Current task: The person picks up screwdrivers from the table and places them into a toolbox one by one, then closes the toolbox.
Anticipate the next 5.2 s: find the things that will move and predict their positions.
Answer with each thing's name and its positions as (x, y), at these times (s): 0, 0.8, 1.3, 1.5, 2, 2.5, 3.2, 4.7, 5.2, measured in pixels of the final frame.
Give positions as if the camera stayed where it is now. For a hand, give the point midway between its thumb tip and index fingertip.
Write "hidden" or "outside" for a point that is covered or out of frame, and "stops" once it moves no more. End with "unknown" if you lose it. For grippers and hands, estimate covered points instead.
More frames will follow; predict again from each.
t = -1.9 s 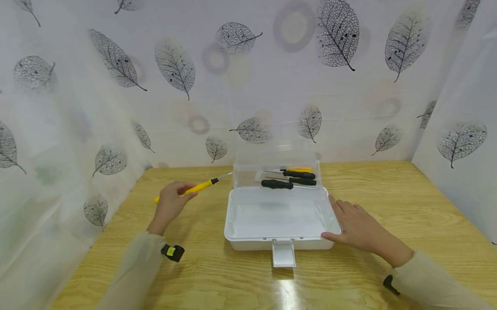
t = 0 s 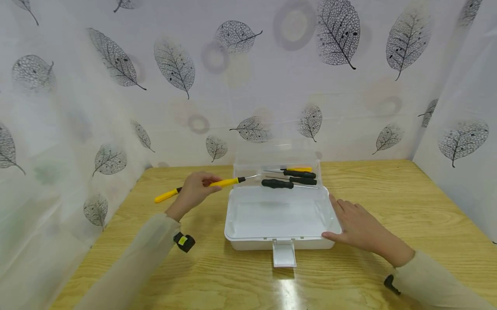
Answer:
yellow-handled screwdriver: (233, 181) (244, 182) (250, 183) (253, 183) (258, 185) (261, 186) (267, 187) (276, 189) (282, 189)
left hand: (221, 185) (231, 185) (238, 186) (240, 186) (244, 187) (247, 188) (253, 188) (263, 188) (270, 189)

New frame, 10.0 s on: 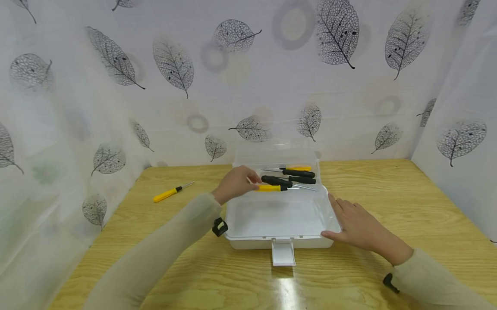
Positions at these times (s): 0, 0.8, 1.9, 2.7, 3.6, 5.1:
left hand: (260, 188) (251, 187) (235, 179) (215, 179) (199, 180) (182, 179)

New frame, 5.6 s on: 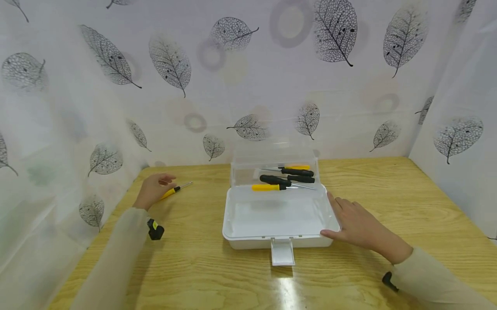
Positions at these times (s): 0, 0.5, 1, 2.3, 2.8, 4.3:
left hand: (175, 181) (168, 185) (164, 188) (162, 196) stops

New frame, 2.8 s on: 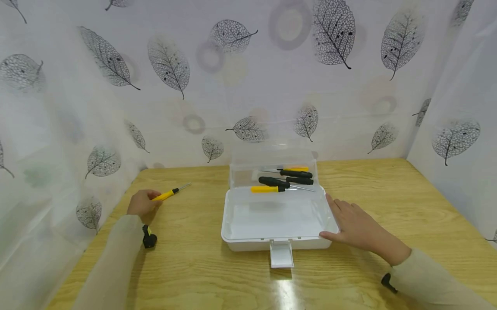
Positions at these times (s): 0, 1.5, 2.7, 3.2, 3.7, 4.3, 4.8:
yellow-handled screwdriver: (169, 194) (172, 194) (176, 183) (183, 179) (190, 176) (202, 176) (206, 176)
left hand: (160, 199) (161, 198) (166, 189) (173, 185) (180, 182) (191, 181) (195, 182)

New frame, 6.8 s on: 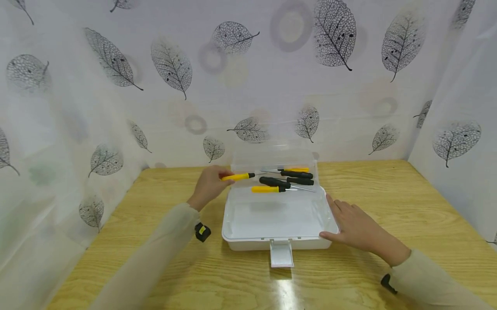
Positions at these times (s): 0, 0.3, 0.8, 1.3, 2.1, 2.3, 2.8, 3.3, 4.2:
yellow-handled screwdriver: (245, 176) (247, 177) (250, 178) (252, 178) (255, 178) stops
left hand: (233, 179) (236, 180) (239, 180) (241, 181) (244, 183) (245, 183) (245, 185) stops

